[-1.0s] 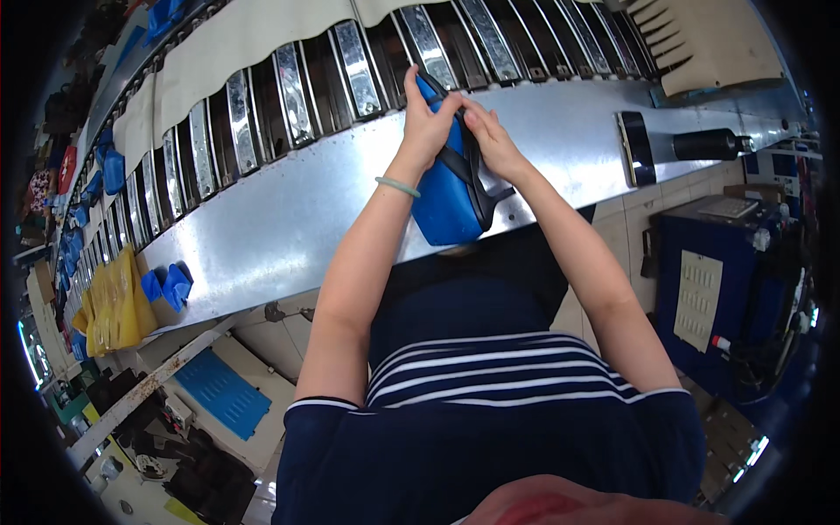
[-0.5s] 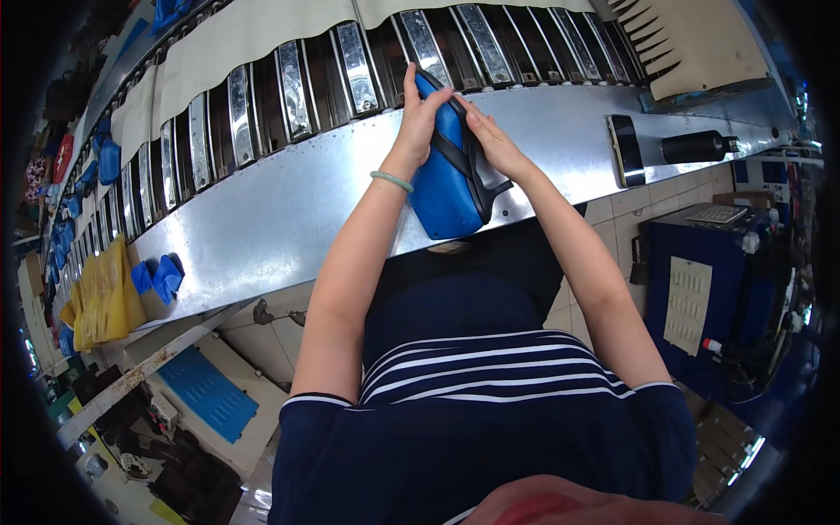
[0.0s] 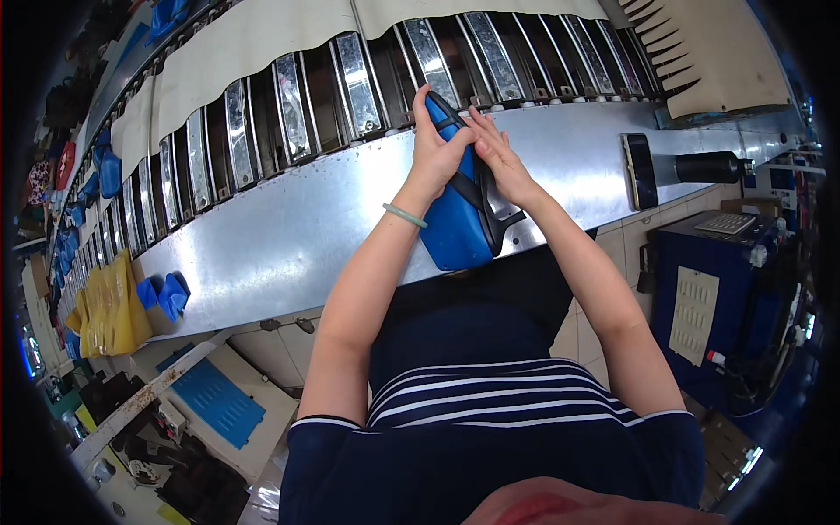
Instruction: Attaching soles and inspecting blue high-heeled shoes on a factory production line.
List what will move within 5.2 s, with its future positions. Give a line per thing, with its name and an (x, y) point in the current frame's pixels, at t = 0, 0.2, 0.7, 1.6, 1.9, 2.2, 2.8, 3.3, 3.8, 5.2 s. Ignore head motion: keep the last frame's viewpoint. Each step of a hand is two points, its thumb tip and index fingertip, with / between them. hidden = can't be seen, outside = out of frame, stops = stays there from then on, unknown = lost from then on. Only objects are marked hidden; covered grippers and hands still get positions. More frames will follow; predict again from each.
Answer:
black high-heeled sandal on a blue last: (463, 194) (466, 192) (460, 185) (464, 193) (461, 194) (456, 185) (461, 186) (456, 179) (441, 184) (447, 182)
left hand: (473, 131)/(430, 86) (472, 128)/(432, 86) (466, 130)/(429, 107) (480, 139)/(461, 102) (475, 122)/(428, 83) (453, 102)/(416, 89) (482, 135)/(453, 108) (393, 119)/(431, 104) (374, 136)/(421, 116) (383, 132)/(426, 117)
right hand: (477, 141)/(461, 118) (479, 141)/(462, 117) (526, 176)/(507, 166) (463, 216)/(483, 152) (551, 168)/(589, 143) (591, 168)/(628, 155) (532, 201)/(496, 186) (503, 194)/(485, 173) (444, 239)/(475, 175) (427, 179)/(450, 152)

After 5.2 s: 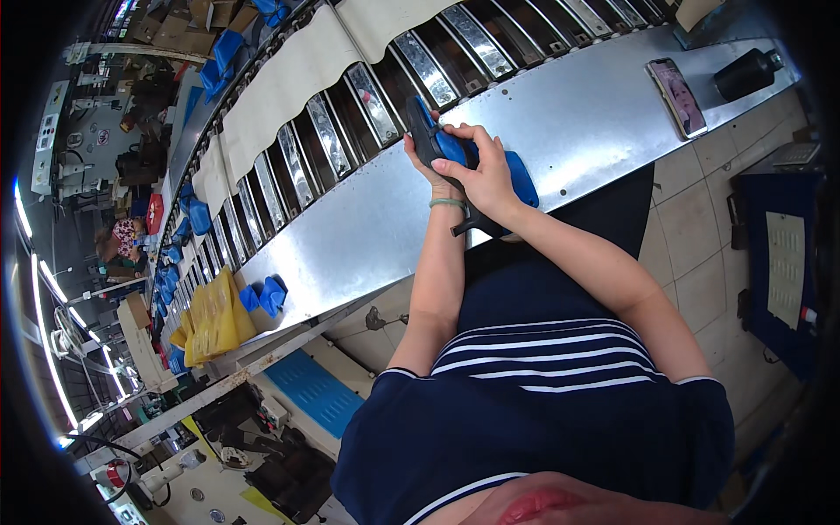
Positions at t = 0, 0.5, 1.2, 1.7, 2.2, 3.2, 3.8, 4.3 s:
black high-heeled sandal on a blue last: (462, 163) (459, 157) (496, 153) (498, 152) (496, 149) (482, 158) (490, 147) (539, 134)
left hand: (397, 135)/(433, 112) (400, 136)/(434, 113) (487, 160)/(450, 102) (479, 149)/(453, 90) (458, 110)/(440, 79) (472, 160)/(435, 79) (469, 135)/(437, 87) (397, 180)/(379, 162)
right hand: (436, 164)/(453, 136) (432, 166)/(454, 126) (490, 169)/(492, 118) (495, 173)/(494, 119) (497, 174)/(496, 119) (500, 186)/(485, 128) (493, 184)/(489, 125) (552, 163)/(535, 116)

